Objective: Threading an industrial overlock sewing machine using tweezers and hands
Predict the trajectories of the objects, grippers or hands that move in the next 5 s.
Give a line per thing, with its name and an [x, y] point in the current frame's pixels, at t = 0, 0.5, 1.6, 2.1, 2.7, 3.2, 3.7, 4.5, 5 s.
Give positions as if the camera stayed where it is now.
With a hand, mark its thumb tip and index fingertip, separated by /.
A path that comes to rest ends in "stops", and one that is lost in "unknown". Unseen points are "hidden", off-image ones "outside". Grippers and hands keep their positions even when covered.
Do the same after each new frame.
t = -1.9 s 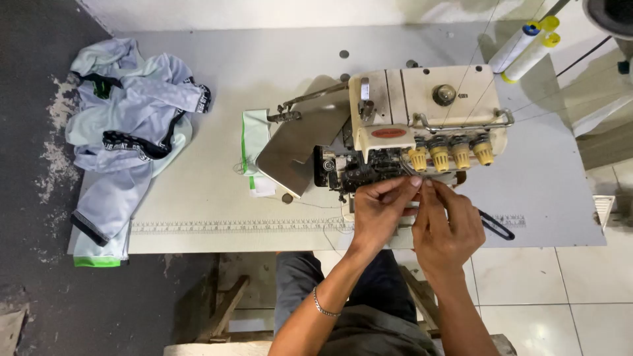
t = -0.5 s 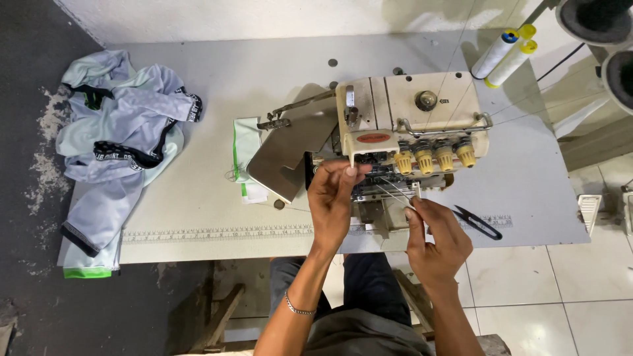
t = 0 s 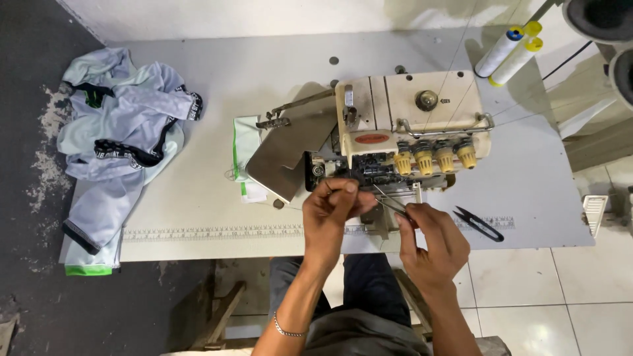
metal tweezers: [395, 205] [401, 209] [395, 178] stops
left hand: [354, 188]/[356, 187] [366, 184]/[369, 190] [401, 177]/[402, 171] [399, 171]/[405, 170] [399, 172]/[407, 176] stops
right hand: [401, 214]/[409, 209] [408, 218]/[421, 214] [415, 185]/[407, 185] [416, 181]/[406, 181] [424, 184]/[407, 187] [415, 183]/[406, 187] [415, 184]/[404, 187] [422, 184]/[409, 191] [421, 182]/[409, 193]

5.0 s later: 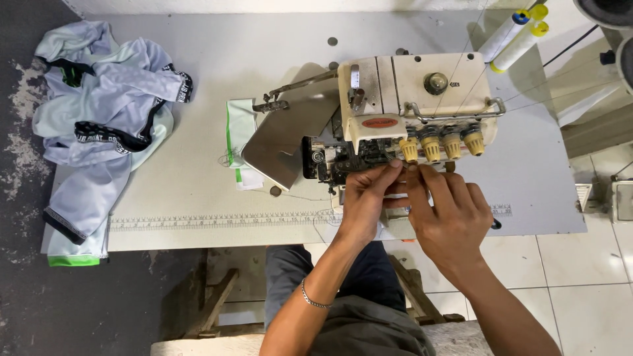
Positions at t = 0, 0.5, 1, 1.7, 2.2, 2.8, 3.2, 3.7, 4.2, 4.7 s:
metal tweezers: [404, 166] [404, 167] [403, 167] [403, 167] [399, 172] [402, 168] [402, 163] [415, 176] [405, 179] [410, 187]
left hand: [403, 161]/[412, 164] [380, 145]/[378, 148] [379, 147]/[379, 141] [378, 150]/[378, 142] [373, 153]/[380, 148] [356, 150]/[368, 143] [385, 164]/[385, 155] [355, 160]/[351, 145] [389, 158]/[390, 150] [375, 162]/[385, 158]
right hand: [428, 168]/[415, 179] [435, 175]/[416, 180] [424, 174]/[415, 175] [428, 169]/[416, 173] [418, 182]/[414, 180] [425, 177]/[414, 178] [425, 168]/[413, 170] [441, 181]/[429, 189] [427, 181]/[417, 186] [428, 199]/[424, 196]

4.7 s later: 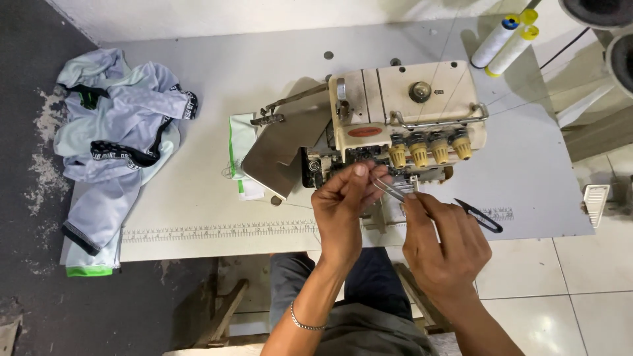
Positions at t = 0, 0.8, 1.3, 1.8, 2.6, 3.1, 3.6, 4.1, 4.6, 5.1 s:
metal tweezers: [394, 192] [393, 174] [395, 170] [394, 170] [392, 170] [394, 169] [388, 168] stops
left hand: [363, 169]/[373, 165] [383, 176]/[393, 175] [399, 168]/[400, 166] [397, 171]/[399, 168] [395, 169]/[395, 166] stops
right hand: [410, 203]/[408, 201] [407, 179]/[400, 180] [408, 178]/[400, 179] stops

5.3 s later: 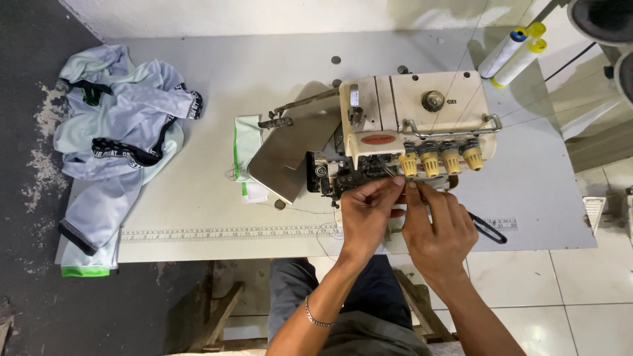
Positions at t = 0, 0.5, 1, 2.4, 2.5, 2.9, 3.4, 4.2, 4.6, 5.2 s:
left hand: [405, 180]/[403, 179] [407, 180]/[405, 179] [408, 179]/[406, 180] [403, 183]/[401, 183] [402, 183]/[400, 183] [403, 180]/[401, 179] [378, 180]/[384, 180] [372, 165]/[375, 158] [373, 165]/[376, 159] [399, 175]/[399, 180]

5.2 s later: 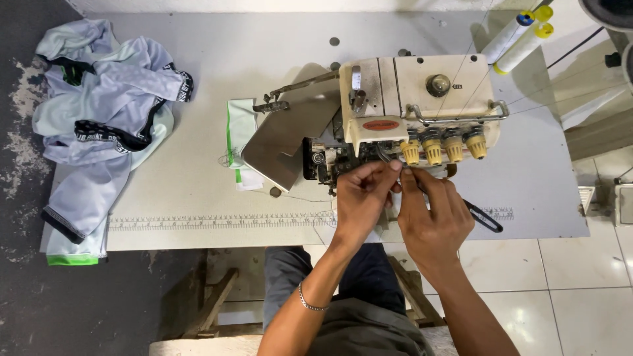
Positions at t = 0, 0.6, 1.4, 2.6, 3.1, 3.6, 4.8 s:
metal tweezers: [396, 162] [394, 167] [404, 188] [403, 193] [418, 200] [403, 191] [407, 183]
left hand: [401, 164]/[400, 168] [398, 169]/[398, 173] [339, 166]/[344, 162] [347, 175]/[351, 176] [365, 170]/[377, 180] [375, 166]/[387, 175] [354, 166]/[376, 159]
right hand: [411, 171]/[403, 176] [409, 174]/[402, 180] [406, 195]/[411, 191] [410, 209]/[407, 206] [421, 199]/[429, 195] [418, 190]/[418, 192] [423, 189]/[422, 192]

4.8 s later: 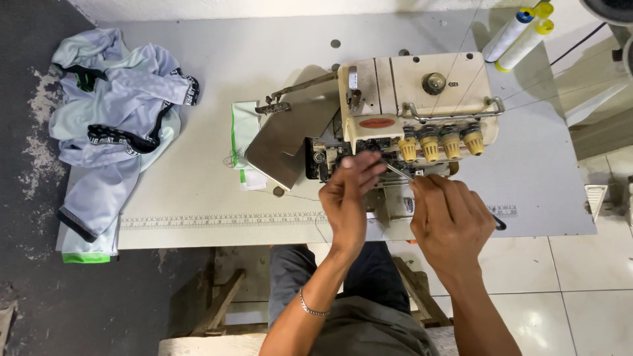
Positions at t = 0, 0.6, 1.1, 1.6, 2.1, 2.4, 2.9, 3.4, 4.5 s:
metal tweezers: [402, 174] [396, 159] [393, 156] stops
left hand: [350, 159]/[372, 152] [364, 152]/[365, 138] [360, 149]/[363, 136] [358, 147]/[363, 138] [357, 148]/[362, 138] [358, 150]/[362, 140] [345, 156]/[347, 146] [341, 162]/[343, 154] [393, 158]/[392, 154]
right hand: [417, 179]/[416, 182] [407, 163]/[412, 170] [406, 159]/[408, 167] [406, 159]/[409, 170] [408, 157]/[409, 170] [406, 159]/[407, 164] [408, 158]/[407, 165] [407, 156]/[406, 167] [409, 153]/[406, 170]

